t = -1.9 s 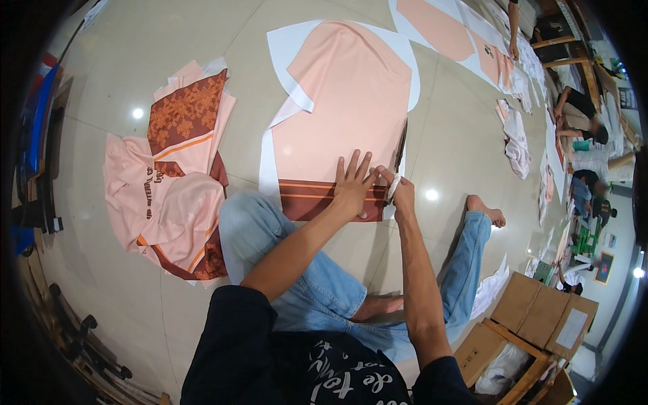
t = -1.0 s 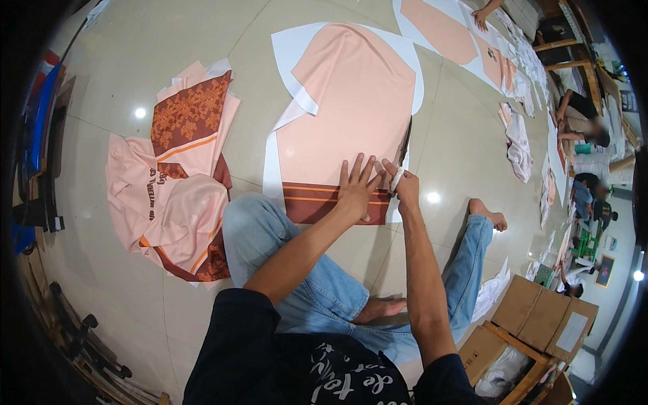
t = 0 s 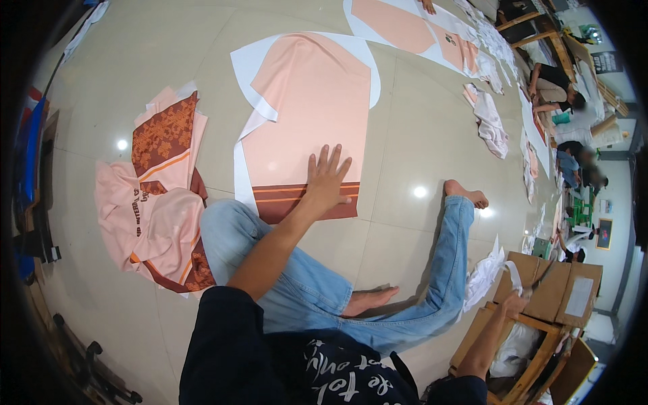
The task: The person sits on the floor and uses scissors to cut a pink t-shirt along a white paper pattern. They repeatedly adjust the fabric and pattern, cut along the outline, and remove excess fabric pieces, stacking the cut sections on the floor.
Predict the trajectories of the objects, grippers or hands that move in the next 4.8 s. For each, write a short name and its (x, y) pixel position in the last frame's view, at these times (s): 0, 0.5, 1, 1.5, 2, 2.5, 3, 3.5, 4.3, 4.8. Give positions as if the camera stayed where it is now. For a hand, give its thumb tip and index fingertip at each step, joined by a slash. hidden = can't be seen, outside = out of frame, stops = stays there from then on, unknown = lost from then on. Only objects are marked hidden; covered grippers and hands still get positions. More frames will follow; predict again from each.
scissors with white-wrapped handle: (533, 287) (436, 268) (373, 256) (372, 251) (369, 213) (365, 204) (365, 192) (365, 177) (363, 158) (362, 151)
pink shirt panel with brown striped hem: (307, 130) (303, 165) (304, 169) (292, 162) stops
left hand: (344, 204)/(345, 158) (342, 235)/(342, 214) (338, 178)/(339, 151) (339, 209)/(344, 187) (336, 215)/(340, 214) (336, 213)/(340, 213) (335, 214)/(340, 214) (334, 214)/(338, 212) stops
right hand: (515, 286)/(520, 293) (422, 274)/(416, 280) (348, 269)/(350, 282) (341, 272)/(345, 280) (336, 255)/(344, 266) (330, 245)/(339, 258) (334, 237)/(341, 248) (339, 226)/(344, 237) (347, 203)/(353, 215) (348, 194)/(353, 206)

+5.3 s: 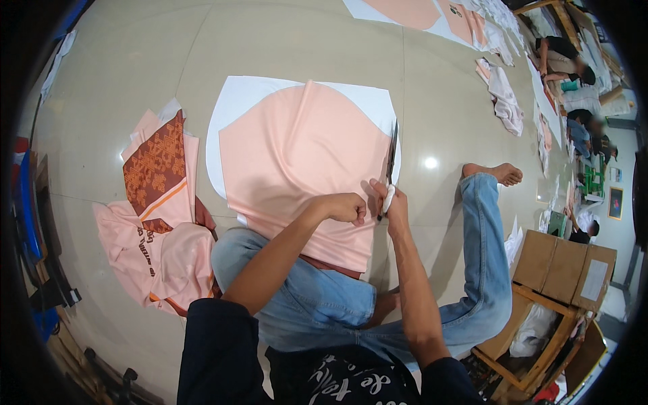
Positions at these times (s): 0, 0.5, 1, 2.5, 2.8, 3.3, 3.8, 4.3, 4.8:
scissors with white-wrapped handle: (390, 170) (391, 159) (425, 191) (523, 316) (523, 316) (523, 316) (471, 283) (418, 263) (396, 262)
pink shirt panel with brown striped hem: (305, 169) (306, 170) (302, 170) (370, 277) (344, 243) (331, 197) (285, 182) (283, 178) (285, 186)
left hand: (355, 219)/(359, 222) (354, 220)/(359, 222) (364, 205)/(370, 202) (353, 341)/(358, 329) (204, 220)/(214, 209) (267, 324)/(258, 304) (341, 205)/(334, 176) (349, 209)/(344, 164) (353, 215)/(352, 169)
right hand: (371, 182)/(379, 197) (371, 165)/(381, 180) (403, 200)/(414, 211) (399, 243)/(380, 244) (429, 196)/(408, 194) (395, 211)/(381, 208) (393, 255)/(404, 251) (396, 266)/(403, 263) (388, 268)/(399, 267)

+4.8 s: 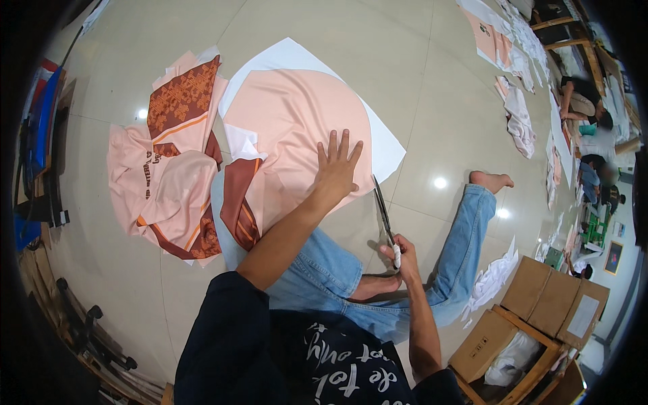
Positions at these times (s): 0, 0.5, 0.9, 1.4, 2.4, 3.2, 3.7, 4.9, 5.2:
scissors with white-wrapped handle: (388, 227) (385, 225) (380, 220) (374, 208) (375, 181) (379, 160) (386, 148) (388, 137) (388, 126)
pink shirt panel with brown striped hem: (296, 147) (296, 147) (296, 147) (296, 146) (295, 143) (289, 139) (290, 137) stops
right hand: (379, 247)/(390, 250) (372, 245)/(389, 253) (365, 240)/(378, 248) (358, 227)/(369, 237) (361, 201)/(376, 212) (373, 185)/(386, 190) (381, 176)/(400, 180) (385, 164)/(404, 163) (384, 152)/(405, 155)

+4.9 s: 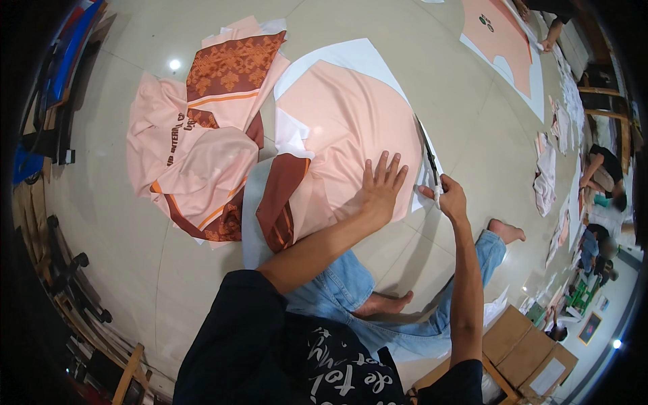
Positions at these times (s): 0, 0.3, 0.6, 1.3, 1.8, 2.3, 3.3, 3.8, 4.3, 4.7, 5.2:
scissors with white-wrapped handle: (432, 164) (435, 153) (446, 198) (449, 259) (449, 259) (449, 259) (419, 250) (407, 233) stops
pink shirt panel with brown striped hem: (343, 139) (343, 138) (348, 148) (363, 180) (354, 159) (417, 194) (375, 135) stops
white triangular fabric scrap: (425, 178) (425, 178) (425, 178) (426, 252) hidden hidden hidden hidden hidden hidden hidden
right hand: (421, 188)/(437, 191) (423, 177)/(440, 184) (428, 216)/(435, 226) (416, 264)/(425, 259) (461, 361)/(463, 358) (415, 271)/(423, 269) (403, 259)/(401, 262) (381, 241)/(386, 252) stops

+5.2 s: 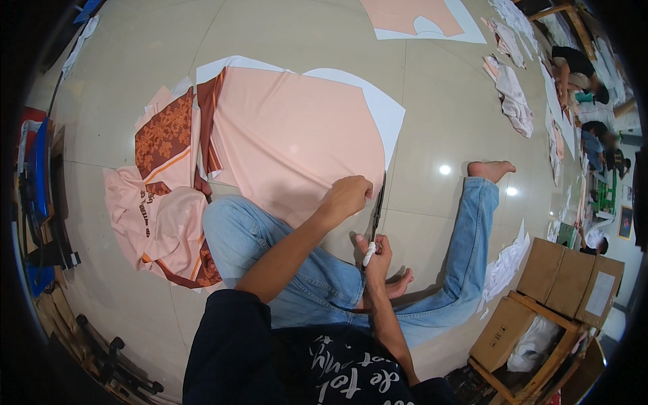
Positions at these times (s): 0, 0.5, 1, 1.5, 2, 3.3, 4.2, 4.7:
scissors with white-wrapped handle: (376, 220) (379, 215) (382, 211) (385, 208) (392, 199) (395, 176) (388, 158) (383, 148)
left hand: (360, 194)/(365, 195) (359, 196)/(364, 196) (361, 197)/(365, 197) (358, 200)/(363, 199) (355, 205)/(362, 204) (356, 211)/(362, 209) stops
right hand: (358, 235)/(367, 245) (360, 230)/(373, 241) (365, 228)/(380, 237) (370, 226)/(385, 233) (378, 222)/(394, 227) (386, 200)/(403, 202) (378, 178)/(395, 184) (371, 165)/(387, 174)

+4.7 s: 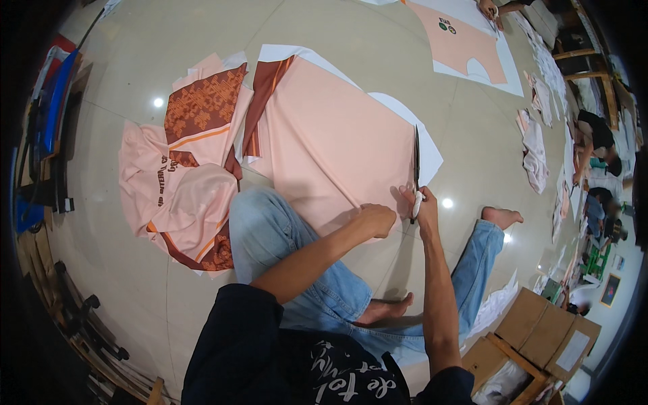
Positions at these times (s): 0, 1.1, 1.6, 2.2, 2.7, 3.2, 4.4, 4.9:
scissors with white-wrapped handle: (416, 176) (436, 234) (437, 269) (425, 264) (431, 259) (430, 263) (434, 267) (407, 269)
pink shirt panel with brown striped hem: (337, 144) (333, 148) (334, 147) (334, 147) (346, 149) (375, 178) (334, 131) (332, 147)
white triangular fabric scrap: (430, 159) (430, 159) (388, 269) hidden hidden hidden hidden hidden
left hand: (376, 232)/(380, 229) (392, 213)/(392, 209) (379, 248)/(384, 240) (487, 286)/(489, 264) (363, 160)/(357, 126) (353, 137)/(339, 96) (330, 111)/(314, 71) (360, 254)/(376, 213)
right hand: (401, 189)/(413, 200) (426, 253)/(443, 258) (422, 278)/(427, 286) (413, 269)/(418, 274) (410, 267)/(416, 275) (413, 273)/(420, 280) (421, 282)/(428, 289) (398, 289)/(410, 292)

